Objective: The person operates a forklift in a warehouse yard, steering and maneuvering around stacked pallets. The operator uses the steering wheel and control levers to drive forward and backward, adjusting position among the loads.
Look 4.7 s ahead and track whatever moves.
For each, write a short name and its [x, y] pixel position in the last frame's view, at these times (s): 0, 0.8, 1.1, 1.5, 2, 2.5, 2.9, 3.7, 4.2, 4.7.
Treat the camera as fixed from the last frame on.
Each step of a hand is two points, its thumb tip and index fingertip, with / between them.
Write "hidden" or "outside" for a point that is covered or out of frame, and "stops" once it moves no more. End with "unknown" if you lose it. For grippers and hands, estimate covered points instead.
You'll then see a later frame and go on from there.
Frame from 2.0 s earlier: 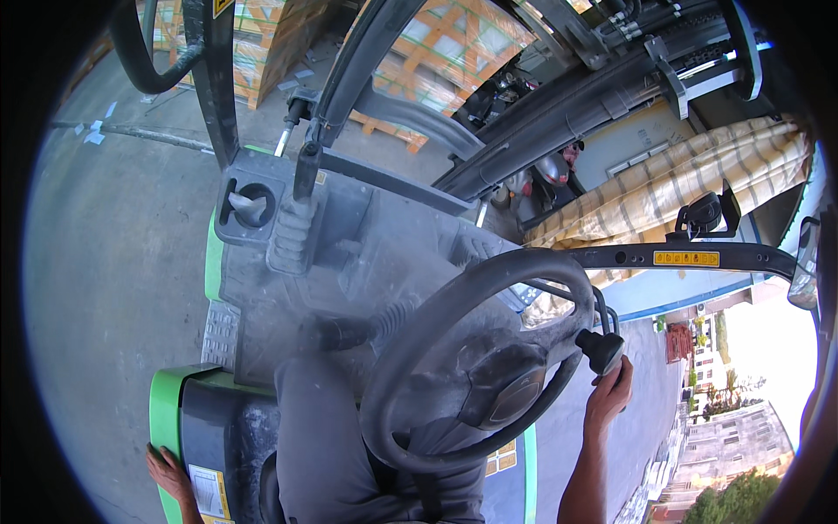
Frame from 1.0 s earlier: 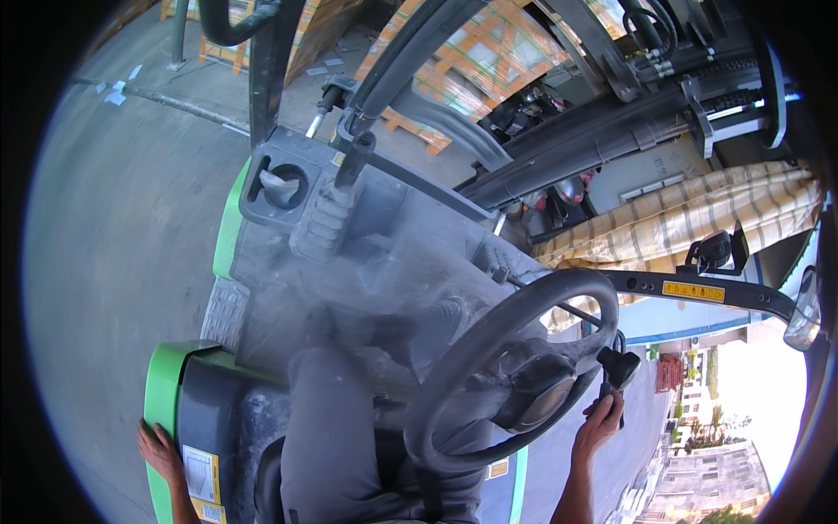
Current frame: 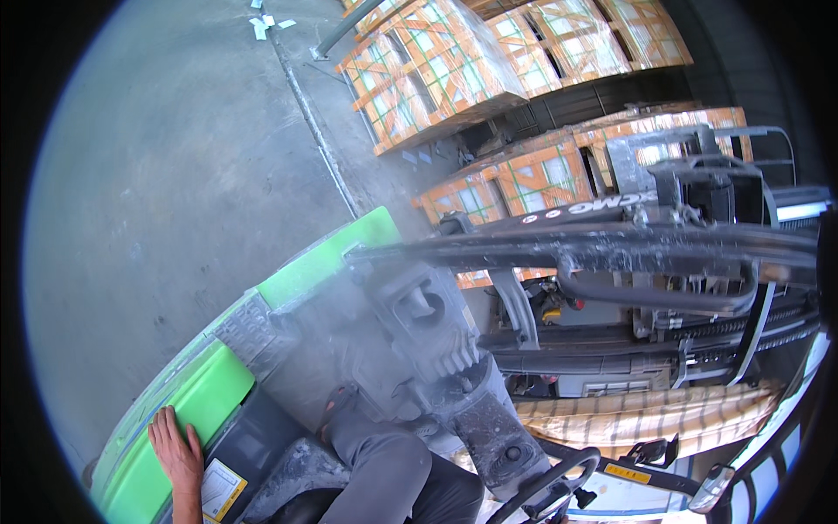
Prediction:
black hydraulic control lever: [556, 521] [557, 521] outside outside outside [570, 514] [575, 513] stops
left hand: [184, 430]/[165, 407] [168, 416]/[150, 397] [154, 396]/[138, 378] [438, 428]/[432, 410] [496, 413]/[480, 429] [508, 426]/[488, 438] stops
right hand: [560, 511]/[546, 513] [561, 517]/[549, 520] outside outside outside/[557, 521] [581, 517]/[574, 513] [586, 514]/[578, 511] stops

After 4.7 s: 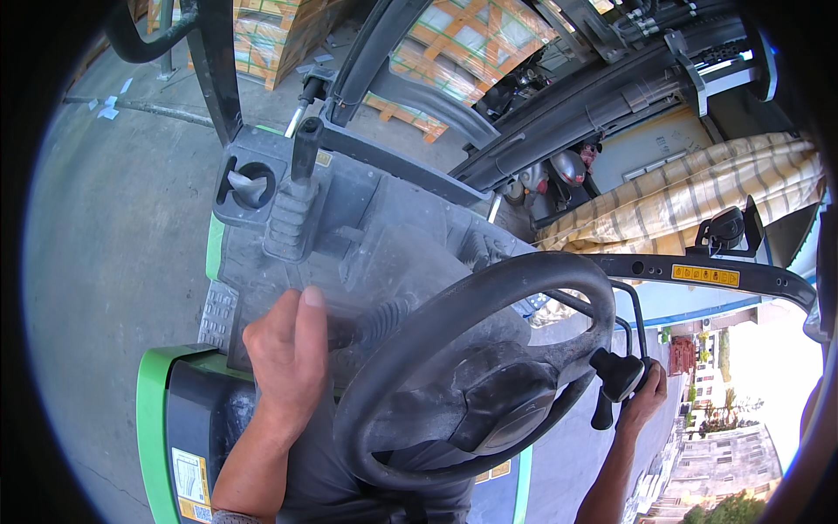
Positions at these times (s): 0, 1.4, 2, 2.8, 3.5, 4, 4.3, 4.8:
black steering wheel with knob: [479, 375] [479, 375] [479, 375] [486, 372] [466, 360] [464, 355] [467, 354] [460, 356]
black hydraulic control lever: [648, 368] [634, 386] [631, 406] [671, 475] stops
black direction lever with rubber boot: [346, 329] [340, 330] [325, 320] [306, 308] [305, 294] [314, 304] [319, 308] [319, 312]
left hand: [307, 290]/[314, 321] [308, 292]/[314, 320] [301, 308]/[294, 330] [303, 303]/[290, 311] [298, 286]/[276, 303] [303, 308]/[291, 310] [305, 307]/[291, 315] [291, 311]/[281, 323]
right hand: [661, 364]/[647, 359] [646, 381]/[632, 377] [620, 395]/[619, 388] [502, 277]/[546, 262] [554, 404]/[569, 401] [543, 416]/[558, 413] [546, 418]/[561, 415] [460, 491]/[485, 487]

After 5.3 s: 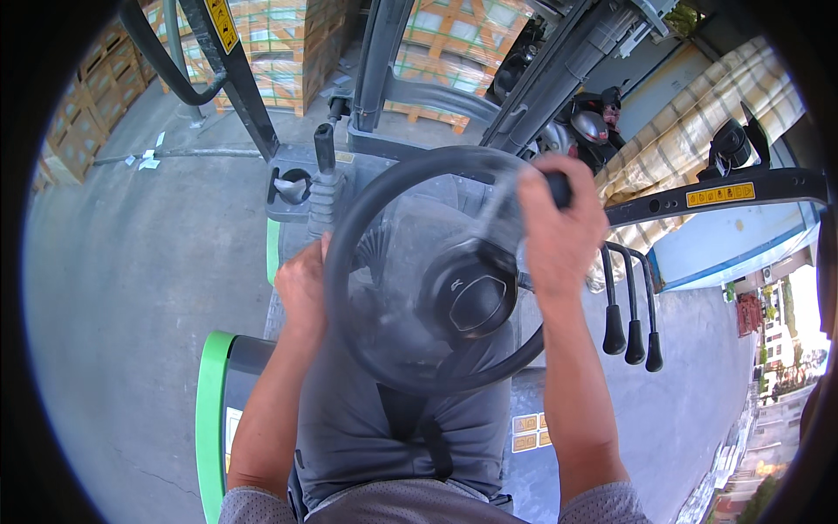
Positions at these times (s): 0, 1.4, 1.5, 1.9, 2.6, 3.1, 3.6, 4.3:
black steering wheel with knob: [461, 275] [470, 305] [470, 305] [470, 311] [455, 328] [455, 343] [442, 358] [450, 361]
left hand: [328, 237]/[322, 265] [328, 259]/[322, 288] [328, 259]/[322, 288] [325, 266]/[321, 295] [323, 274]/[319, 301] [321, 285]/[320, 312] [319, 296]/[319, 325] [309, 323]/[309, 347]
right hand: [518, 187]/[533, 180] [336, 392]/[337, 384] [335, 393]/[336, 385] [356, 425]/[360, 419] [388, 222]/[406, 211] [563, 227]/[574, 225] [376, 269]/[398, 257] [460, 470]/[474, 469]

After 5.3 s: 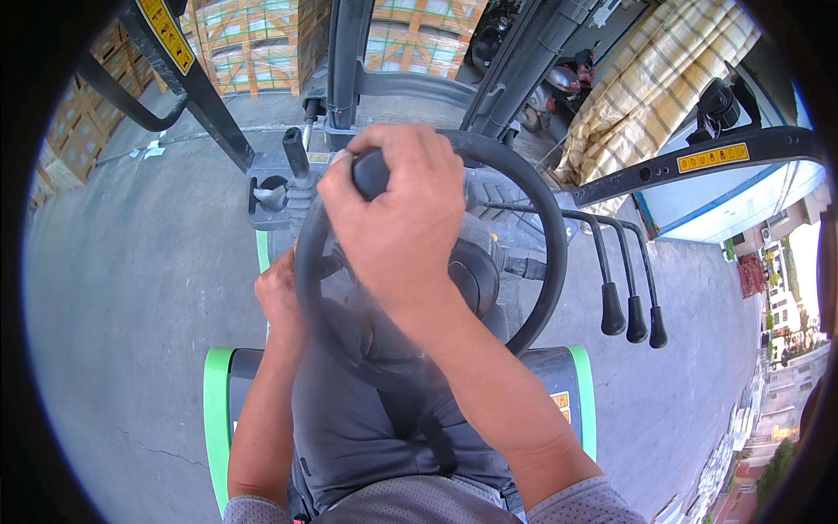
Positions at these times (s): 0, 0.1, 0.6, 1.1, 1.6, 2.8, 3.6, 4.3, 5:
black steering wheel with knob: [435, 265] [429, 271] [427, 296] [433, 328] [445, 374] [431, 477] outside stops
black hydraulic control lever: [611, 309] [611, 309] [611, 309] [611, 309] [611, 309] [611, 309] [574, 462] [570, 451] [555, 468]
black direction lever with rubber boot: [325, 266] [324, 268] [321, 281] hidden hidden hidden hidden [279, 419] [269, 418]
left hand: [305, 252]/[303, 255] [301, 257]/[301, 260] [294, 282]/[291, 291] [299, 279]/[299, 307] [311, 304]/[311, 331] [305, 370]/[306, 390] [279, 405]/[275, 407] [263, 414]/[260, 418] [253, 413]/[255, 409]
right hand: [349, 160]/[361, 149] [323, 184]/[333, 173] [305, 387]/[304, 382] [325, 423]/[328, 422] [337, 451]/[341, 454] [369, 522]/[384, 509] [581, 449]/[588, 436] [576, 444]/[582, 436] [561, 458]/[569, 452]

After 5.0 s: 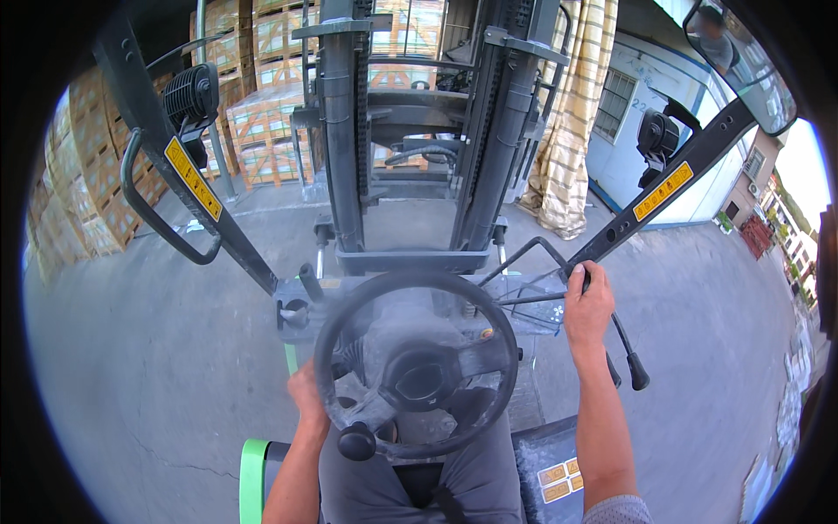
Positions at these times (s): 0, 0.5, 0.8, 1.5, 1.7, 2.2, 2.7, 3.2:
black steering wheel with knob: [418, 367] [418, 367] [418, 367] [418, 367] [418, 367] [418, 367] [418, 367] [410, 408]
black hydraulic control lever: [580, 276] [577, 281] [579, 283] [592, 304] [594, 313] [602, 337] [594, 401] [584, 422]
black direction lever with rubber boot: [335, 371] [325, 373] [325, 374] [330, 384] [333, 385] [337, 389] hidden hidden
left hand: [320, 364]/[321, 364] [313, 365]/[309, 375] [312, 365]/[308, 377] [318, 379]/[314, 388] [318, 380]/[315, 389] [324, 379]/[318, 393] [323, 382]/[318, 396] [344, 364]/[345, 385]
right hand: [579, 268]/[583, 265] [573, 272]/[580, 270] [575, 275]/[581, 273] [588, 294]/[592, 292] [591, 304]/[595, 302] [601, 324]/[603, 321] [593, 405]/[605, 391] [338, 461]/[321, 448]

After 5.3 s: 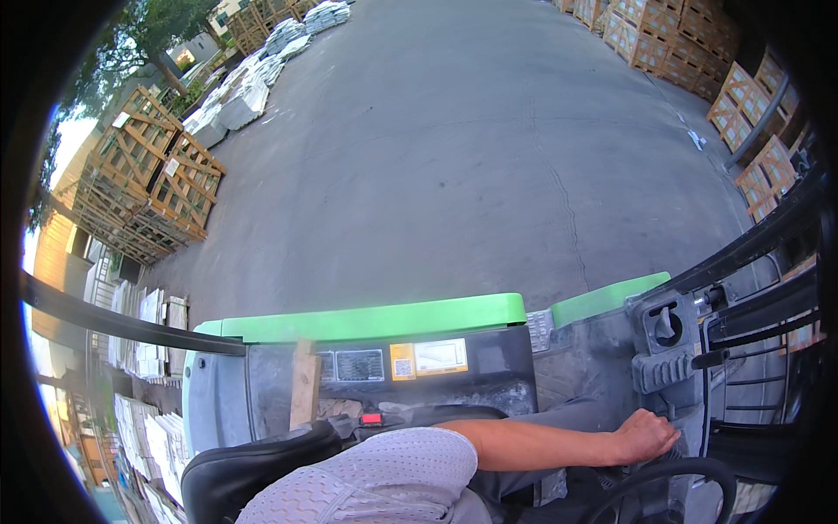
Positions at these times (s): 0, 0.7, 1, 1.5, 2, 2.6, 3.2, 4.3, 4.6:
black steering wheel with knob: [661, 500] [692, 438] [704, 395] [700, 310] [664, 242] [623, 195] [619, 138] [640, 129] [630, 164]
left hand: [676, 436]/[658, 438] [687, 377]/[673, 383] [688, 336]/[675, 345] [662, 262]/[651, 273] [612, 205]/[606, 219] [544, 151]/[539, 164] [530, 156]/[532, 158] [555, 210]/[567, 220] [581, 277]/[580, 289]
right hand: outside [645, 515]/[649, 514] [668, 472]/[670, 475] [679, 381]/[685, 391] [660, 296]/[671, 305] [631, 233]/[633, 224] [620, 98]/[624, 93] [557, 146]/[562, 130] [672, 199]/[675, 193]

